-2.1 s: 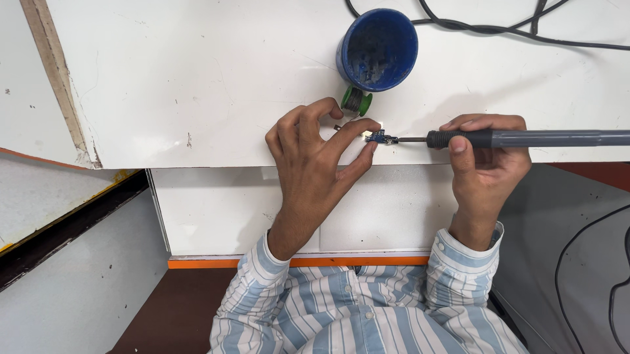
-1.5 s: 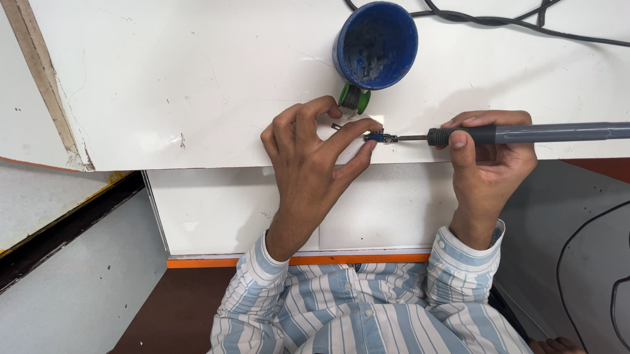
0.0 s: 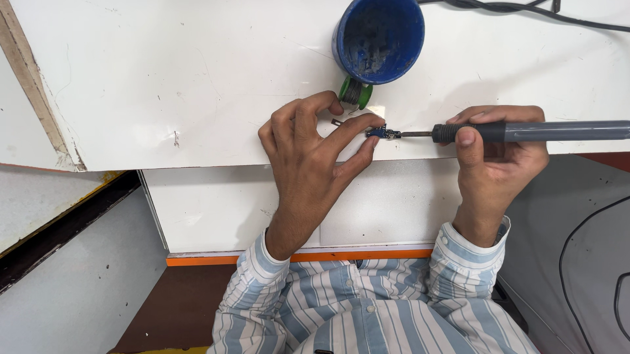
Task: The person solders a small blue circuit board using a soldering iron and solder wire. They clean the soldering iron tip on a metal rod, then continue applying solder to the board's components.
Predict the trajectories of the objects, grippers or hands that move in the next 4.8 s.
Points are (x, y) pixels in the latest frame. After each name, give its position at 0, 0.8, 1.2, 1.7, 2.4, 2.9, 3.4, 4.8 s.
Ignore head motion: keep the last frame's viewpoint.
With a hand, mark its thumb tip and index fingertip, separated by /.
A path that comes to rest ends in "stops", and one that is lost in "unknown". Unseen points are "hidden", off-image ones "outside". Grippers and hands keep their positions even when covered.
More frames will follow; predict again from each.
gray soldering iron: (527, 132) (527, 133) (528, 132) (528, 134) (526, 137) (526, 142) (527, 144) (521, 157)
right hand: (464, 124)/(485, 121) (466, 123)/(489, 119) (468, 125)/(487, 123) (468, 127)/(488, 123) (466, 129)/(488, 126) (460, 133)/(492, 130) (458, 135)/(491, 130) (455, 143)/(488, 137)

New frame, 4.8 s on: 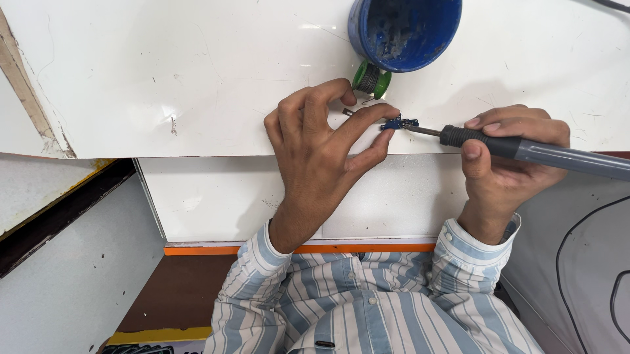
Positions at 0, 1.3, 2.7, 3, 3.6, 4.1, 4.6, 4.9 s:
gray soldering iron: (537, 153) (539, 152) (545, 147) (550, 147) (545, 152) stops
left hand: (393, 137)/(383, 114) (394, 138)/(384, 113) (392, 140)/(385, 117) (392, 142)/(385, 119) (387, 148)/(382, 124) stops
right hand: (468, 136)/(503, 131) (472, 137)/(508, 129) (478, 133)/(512, 127) (481, 133)/(512, 129) (480, 135)/(506, 133) (483, 138)/(508, 132) stops

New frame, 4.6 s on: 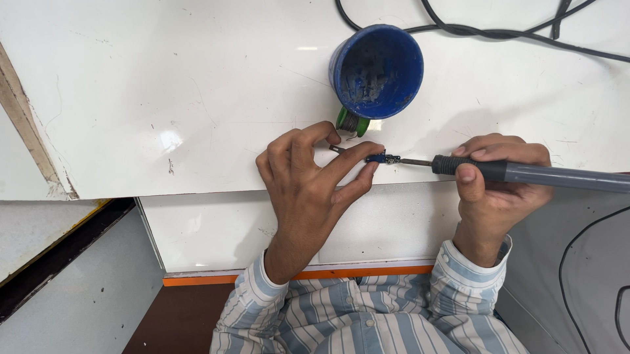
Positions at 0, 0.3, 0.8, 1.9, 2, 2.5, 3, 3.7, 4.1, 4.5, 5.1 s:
gray soldering iron: (527, 174) (527, 175) (527, 174) (572, 167) (578, 166) (530, 171) (523, 172) stops
right hand: (464, 162)/(490, 154) (468, 162)/(492, 155) (464, 162)/(491, 154) (518, 154)/(527, 155) (522, 155)/(528, 156) (472, 158)/(493, 154) (462, 159)/(489, 154) (469, 163)/(493, 158) (466, 162)/(491, 157) (464, 162)/(488, 157) (460, 160)/(487, 157)

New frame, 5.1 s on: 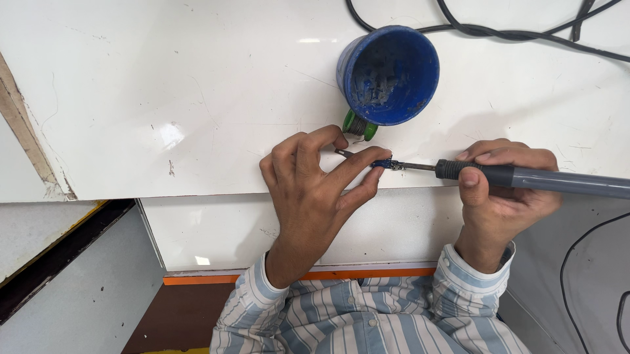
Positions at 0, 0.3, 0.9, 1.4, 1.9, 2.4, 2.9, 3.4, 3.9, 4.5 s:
right hand: (468, 162)/(496, 159) (467, 161)/(493, 158) (474, 166)/(498, 163) (471, 166)/(495, 164) (468, 165)/(492, 166) (474, 168)/(497, 168) (467, 168)/(492, 168) (481, 168)/(502, 168) (471, 171)/(493, 170) (467, 168)/(489, 169)

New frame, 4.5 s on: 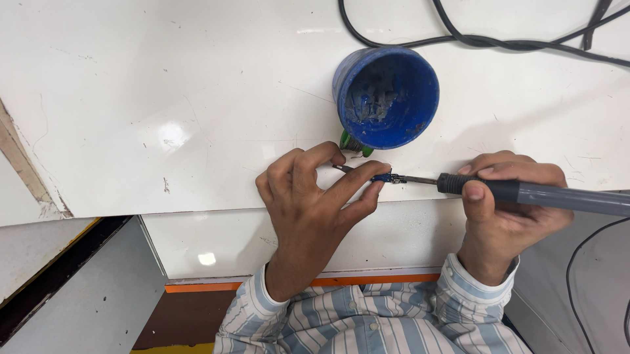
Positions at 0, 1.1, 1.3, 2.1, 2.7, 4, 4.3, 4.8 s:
gray soldering iron: (538, 195) (533, 149) (524, 145) (523, 155) (582, 146) (583, 153) stops
small blue circuit board: (388, 178) (386, 184) (386, 182) (385, 180) (397, 189) stops
green spool of solder wire: (356, 145) (356, 145) (356, 145) (356, 145) (356, 145) (363, 123) (373, 129) (355, 129)
left hand: (379, 187)/(376, 168) (374, 155)/(368, 136) (372, 153)/(368, 135) (377, 154)/(371, 134) (377, 156)/(374, 132) (355, 131)/(339, 106) (333, 124)/(370, 112) (347, 133)/(346, 111)
right hand: (469, 176)/(492, 175) (458, 136)/(474, 133) (451, 136)/(469, 132) (452, 141)/(473, 137) (524, 131)/(519, 129) (530, 140)/(526, 136) stops

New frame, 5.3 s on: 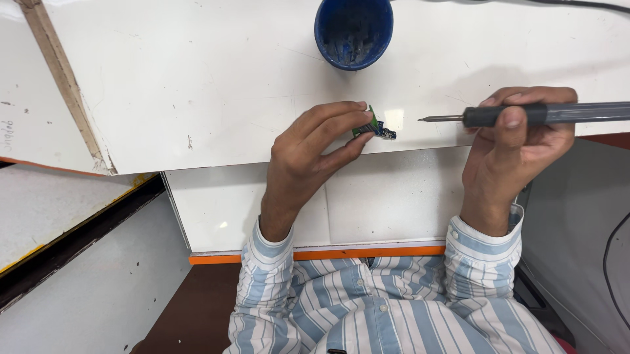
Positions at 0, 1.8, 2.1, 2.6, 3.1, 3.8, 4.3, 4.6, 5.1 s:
gray soldering iron: (564, 113) (544, 122) (544, 123) (547, 122) (549, 123) (543, 132) (541, 131) (541, 128) (540, 124)
small blue circuit board: (385, 132) (385, 132) (385, 132) (385, 132) (385, 132) (385, 132) (397, 142) stops
green spool of solder wire: (365, 123) (383, 127) (383, 128) (384, 128) (368, 125) (325, 111) stops
left hand: (370, 138)/(366, 117) (390, 143)/(379, 116) (390, 143)/(378, 118) (390, 143)/(378, 118) (377, 142)/(361, 117) (341, 136)/(319, 100) (390, 165)/(390, 140) (387, 166)/(389, 146) (394, 167)/(392, 146)
right hand: (511, 112)/(513, 109) (487, 126)/(498, 120) (487, 127)/(500, 120) (487, 128)/(502, 120) (490, 127)/(505, 120) (478, 128)/(503, 132) (474, 122)/(498, 131) (477, 120)/(500, 131) (476, 117)/(499, 130)

